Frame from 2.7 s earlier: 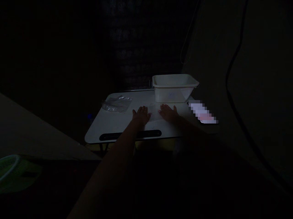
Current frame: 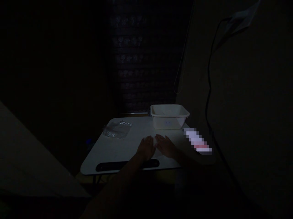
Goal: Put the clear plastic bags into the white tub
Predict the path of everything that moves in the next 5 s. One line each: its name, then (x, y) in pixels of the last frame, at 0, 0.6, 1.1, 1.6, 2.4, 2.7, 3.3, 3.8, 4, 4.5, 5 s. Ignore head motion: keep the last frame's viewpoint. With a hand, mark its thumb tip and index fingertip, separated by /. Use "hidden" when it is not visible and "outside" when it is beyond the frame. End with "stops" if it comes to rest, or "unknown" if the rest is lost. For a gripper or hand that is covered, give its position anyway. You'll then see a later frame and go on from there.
clear plastic bag: (155, 148) (156, 147) (156, 147) (157, 148) (151, 140) (154, 141) (154, 139) (154, 137) (154, 142) (157, 141) (153, 144)
left hand: (155, 146)/(153, 139) (151, 137)/(149, 140) (149, 140)/(149, 141) (151, 141)/(150, 143) (145, 134)/(144, 134) (148, 139)/(147, 138) (146, 137)/(146, 137) (146, 138)/(147, 136) (145, 139)/(147, 138) (146, 136)/(147, 135) (152, 145)/(150, 138)
right hand: (156, 145)/(154, 138) (163, 135)/(160, 134) (163, 135)/(162, 136) (160, 135)/(159, 136) (157, 138)/(157, 138) (162, 139)/(162, 140) (162, 139)/(162, 140) (163, 137)/(162, 135) (163, 138)/(163, 137) (165, 132)/(162, 130) (152, 146)/(151, 139)

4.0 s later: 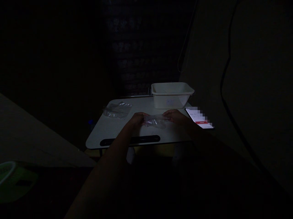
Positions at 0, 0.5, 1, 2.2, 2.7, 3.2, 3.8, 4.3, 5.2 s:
left hand: (146, 118)/(148, 116) (146, 115)/(147, 114) (153, 123)/(151, 117) (153, 123)/(151, 117) unknown
right hand: (164, 117)/(164, 115) (166, 111)/(163, 109) (153, 124)/(151, 118) (153, 123)/(152, 117) (164, 120)/(163, 115) (160, 117)/(161, 112) (154, 123)/(154, 117) (163, 120)/(163, 115) (153, 122)/(152, 117)

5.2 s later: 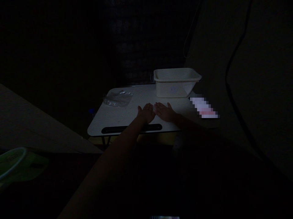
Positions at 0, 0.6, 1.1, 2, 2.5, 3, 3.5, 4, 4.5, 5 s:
right hand: (154, 111)/(153, 106) (165, 107)/(164, 103) (165, 106)/(166, 101) (164, 108)/(163, 104) (168, 107)/(169, 102) (152, 111)/(151, 106) (161, 109)/(160, 104) (165, 108)/(165, 103) (161, 106)/(161, 101) (157, 111)/(156, 106)

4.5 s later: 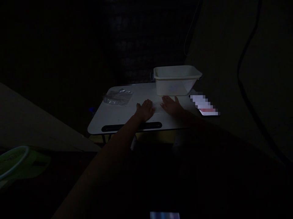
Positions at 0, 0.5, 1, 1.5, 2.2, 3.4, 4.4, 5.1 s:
right hand: (161, 104)/(161, 99) (157, 109)/(156, 104) (166, 106)/(166, 101) (160, 104)/(160, 99) (162, 107)/(160, 103) (155, 110)/(153, 105) (165, 106)/(165, 102) (168, 104)/(169, 101)

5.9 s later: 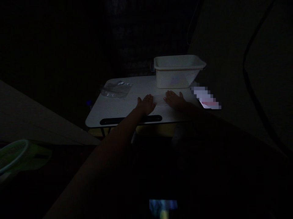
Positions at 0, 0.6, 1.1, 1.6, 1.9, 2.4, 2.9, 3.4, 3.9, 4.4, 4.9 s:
right hand: (165, 99)/(164, 94) (164, 97)/(164, 92) (164, 99)/(163, 96) (165, 97)/(166, 91) (155, 102)/(155, 97) (165, 99)/(165, 95) (160, 100)/(159, 93) (162, 101)/(161, 96) (166, 99)/(165, 95) (157, 99)/(157, 93) (165, 99)/(165, 95)

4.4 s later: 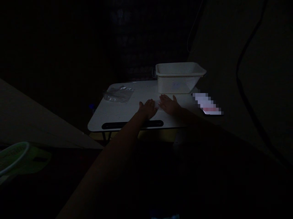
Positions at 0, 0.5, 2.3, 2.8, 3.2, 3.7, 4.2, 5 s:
right hand: (159, 104)/(159, 98) (167, 104)/(166, 100) (166, 96)/(165, 98) (165, 95)/(163, 99) (162, 100)/(164, 102) (164, 100)/(167, 102) (166, 102)/(166, 101) unknown

